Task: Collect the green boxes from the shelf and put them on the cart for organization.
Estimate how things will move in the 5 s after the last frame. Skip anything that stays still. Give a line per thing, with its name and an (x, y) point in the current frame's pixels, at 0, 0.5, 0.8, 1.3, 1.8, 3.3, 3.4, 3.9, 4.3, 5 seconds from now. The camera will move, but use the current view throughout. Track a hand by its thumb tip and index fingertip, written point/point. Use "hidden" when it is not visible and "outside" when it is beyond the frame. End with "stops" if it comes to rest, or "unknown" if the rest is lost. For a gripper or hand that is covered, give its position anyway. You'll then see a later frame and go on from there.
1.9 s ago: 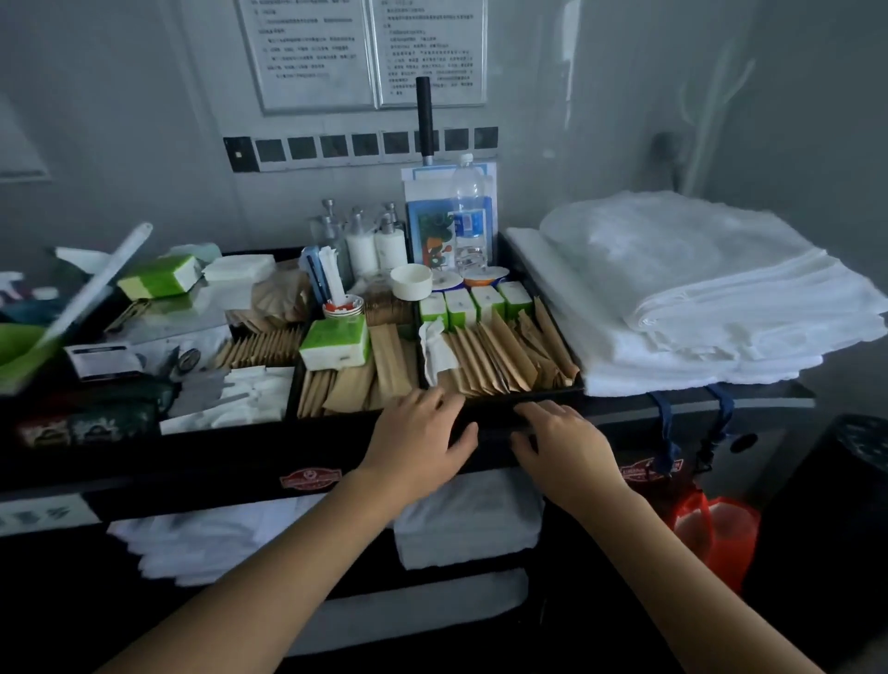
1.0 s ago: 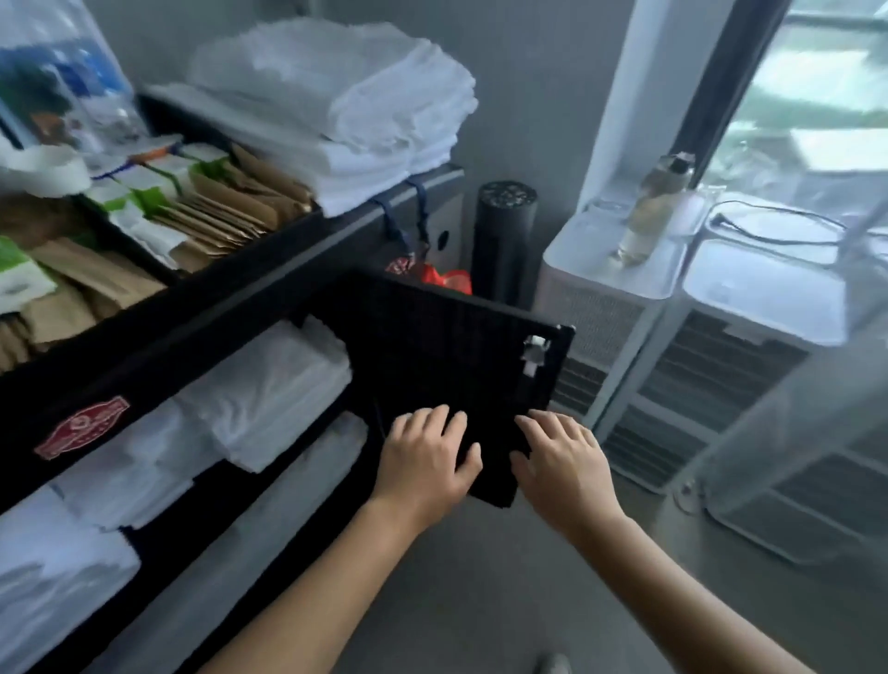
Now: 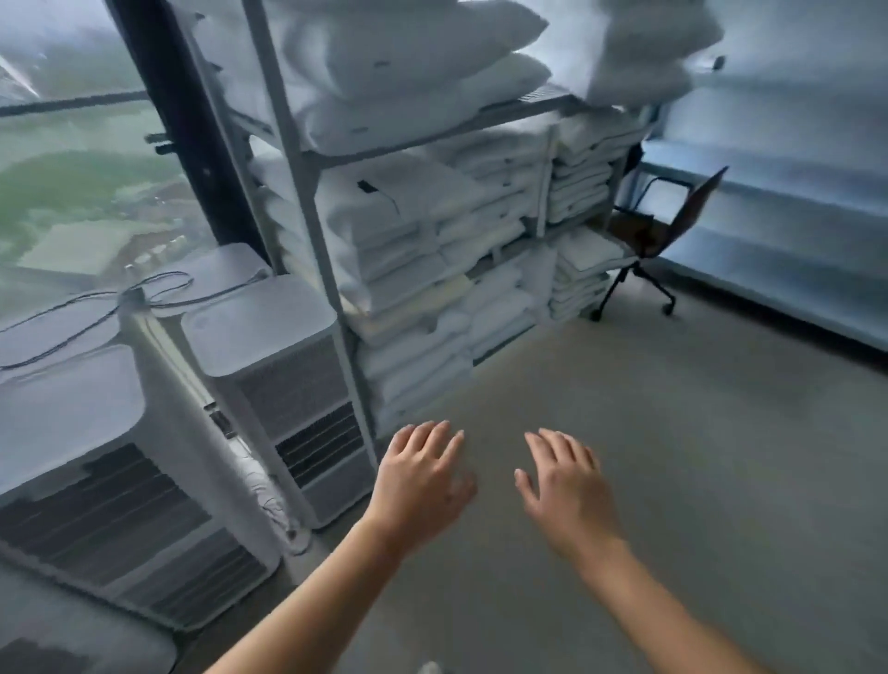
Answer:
left hand: (469, 479)/(457, 442) (646, 376)/(643, 359) (693, 314)/(687, 301) (728, 213)/(721, 209) (779, 188)/(772, 187) (786, 97)/(775, 98) (770, 94)/(758, 95) (704, 85)/(692, 86) (691, 72)/(680, 74) (684, 71)/(674, 72)
right hand: (524, 474)/(534, 447) (691, 403)/(713, 394) (726, 342)/(741, 339) (756, 229)/(769, 227) (801, 199)/(815, 199) (804, 100)/(806, 97) (787, 95)/(787, 91) (718, 82)/(716, 78) (704, 67)/(704, 63) (695, 66)/(692, 58)

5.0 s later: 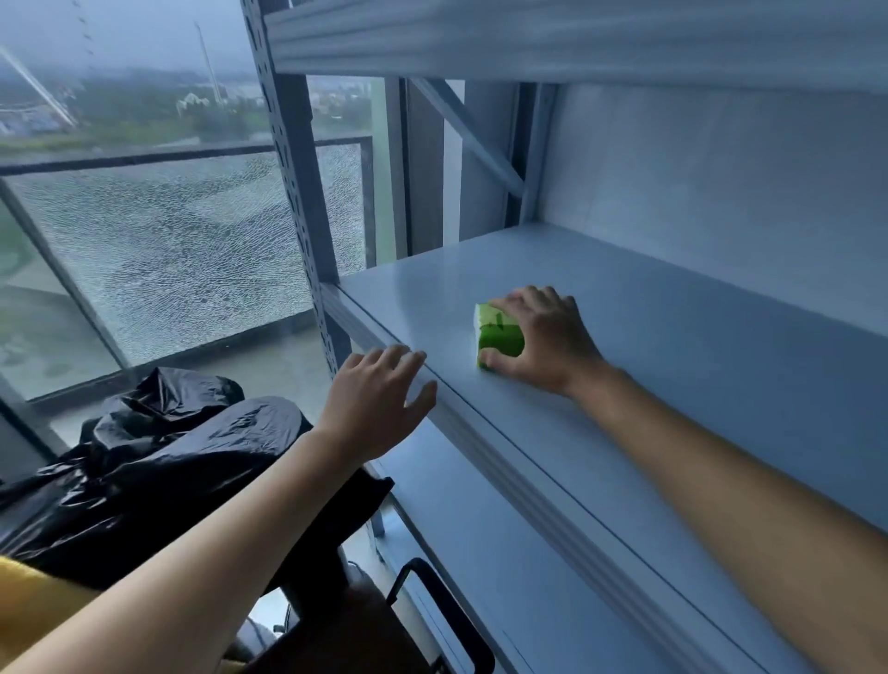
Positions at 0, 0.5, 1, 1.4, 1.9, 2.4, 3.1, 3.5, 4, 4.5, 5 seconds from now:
green tissue box: (504, 333) (490, 395) (616, 630) hidden hidden hidden hidden hidden hidden hidden hidden
left hand: (431, 383)/(415, 360) (400, 446)/(382, 418) outside/(421, 585) unknown
right hand: (488, 353)/(497, 307) (481, 423)/(491, 357) outside/(639, 563) unknown

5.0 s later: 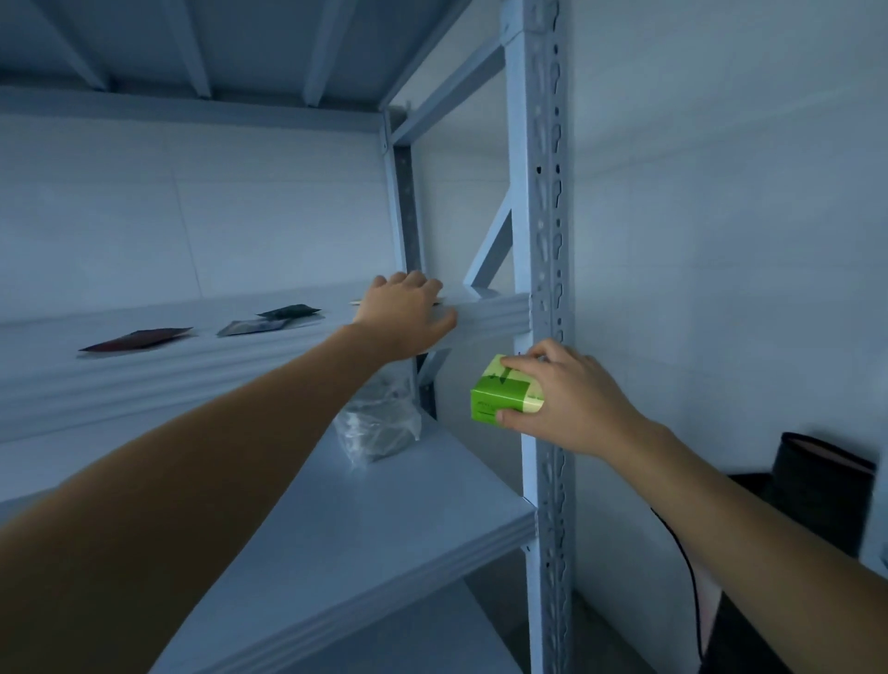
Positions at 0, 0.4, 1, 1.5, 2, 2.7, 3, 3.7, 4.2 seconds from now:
green tissue box: (506, 392) (501, 399) (559, 510) outside hidden hidden hidden hidden hidden
brown paper sleeve: (397, 302) (426, 303) (514, 472) outside outside hidden hidden hidden hidden
left hand: (451, 313)/(433, 293) (419, 318)/(423, 305) (501, 472)/(489, 475) outside outside unknown
right hand: (499, 417)/(502, 360) (495, 424)/(496, 370) (551, 544)/(551, 479) outside unknown

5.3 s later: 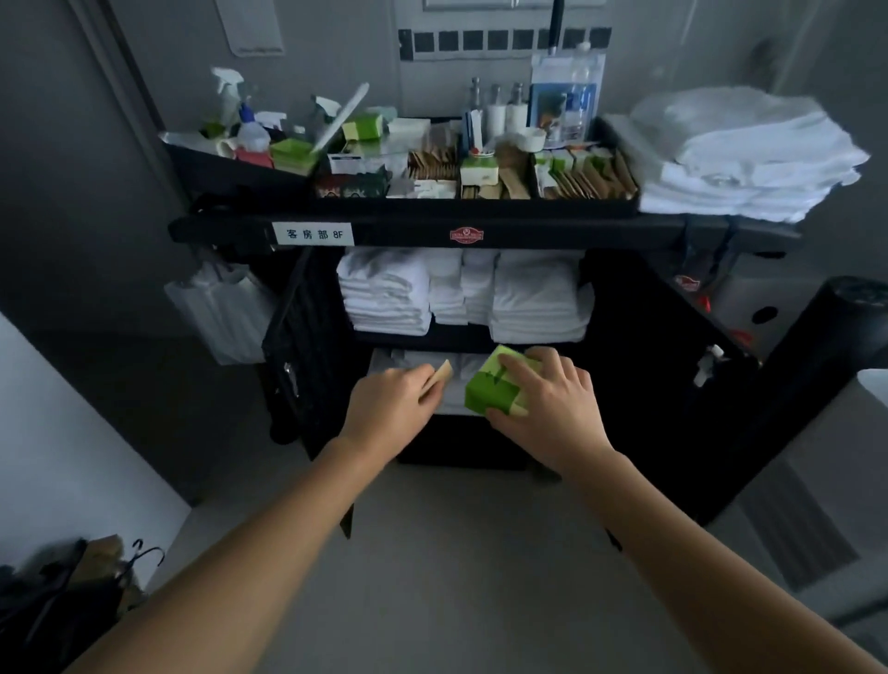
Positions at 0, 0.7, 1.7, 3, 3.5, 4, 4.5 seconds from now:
green tissue box: (501, 384) (520, 235) (604, 194) (611, 219) (613, 227) (595, 229) (547, 203)
brown paper sleeve: (437, 377) (469, 219) (568, 183) (594, 184) stops
left hand: (436, 382)/(413, 400) (470, 210)/(449, 226) (586, 144)/(574, 143) (593, 187)/(594, 177) (598, 187)/(593, 178) (587, 189)/(585, 180) (515, 165)/(505, 176)
right hand: (492, 412)/(507, 360) (498, 240)/(520, 207) (597, 194)/(613, 169) (598, 216)/(616, 193) (602, 224)/(618, 201) (586, 228)/(599, 201) (537, 204)/(550, 178)

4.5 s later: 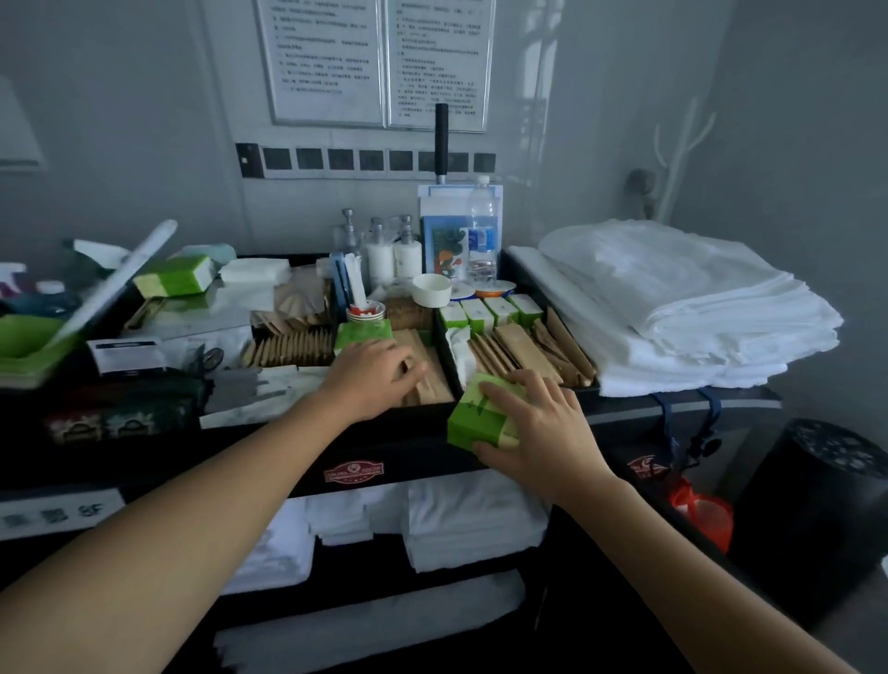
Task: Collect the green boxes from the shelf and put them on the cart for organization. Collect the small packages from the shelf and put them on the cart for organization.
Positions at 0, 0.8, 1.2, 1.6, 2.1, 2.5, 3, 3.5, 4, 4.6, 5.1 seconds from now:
green tissue box: (483, 414) (329, 375) (419, 316) (412, 326) (416, 333) (426, 332) (426, 332) (426, 332) hidden hidden hidden
left hand: (425, 363)/(409, 367) (226, 375)/(219, 380) (315, 333)/(305, 343) (324, 338)/(312, 348) (313, 349)/(298, 360) (293, 364)/(285, 362) (378, 472)/(376, 450) outside unknown
right hand: (476, 446)/(486, 389) (299, 399)/(317, 344) (401, 331)/(417, 291) (400, 334)/(415, 299) (421, 350)/(427, 320) (402, 356)/(419, 315) (441, 509)/(471, 463) outside unknown

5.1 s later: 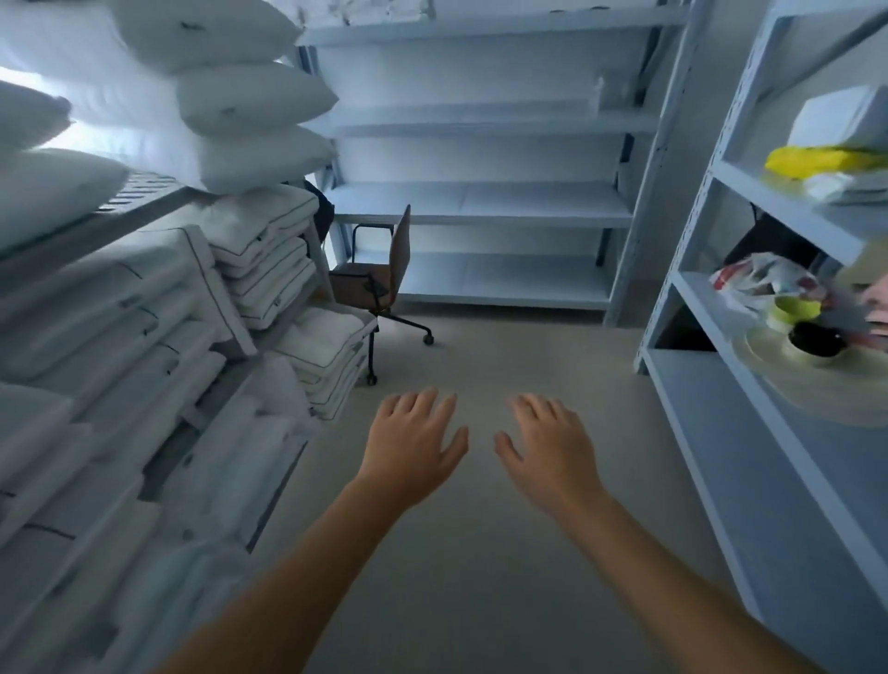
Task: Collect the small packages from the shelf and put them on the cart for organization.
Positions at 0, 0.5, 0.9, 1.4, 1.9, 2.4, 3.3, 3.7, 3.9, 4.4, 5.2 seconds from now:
left hand: (461, 429)/(444, 404) (431, 285)/(423, 276) (481, 215)/(477, 212) (514, 137)/(509, 135) (539, 77)/(536, 76) (568, 34)/(564, 33) (574, 27)/(570, 22) (575, 15)/(569, 9) (573, 16)/(567, 12) (571, 19)/(570, 11) (572, 13)/(575, 9)
right hand: (505, 438)/(519, 410) (458, 289)/(469, 276) (500, 221)/(513, 214) (530, 143)/(540, 135) (552, 80)/(561, 70) (582, 34)/(589, 23) (585, 28)/(590, 15) (589, 18)/(596, 3) (589, 19)/(594, 5) (588, 19)/(590, 10) (601, 8)/(598, 7)

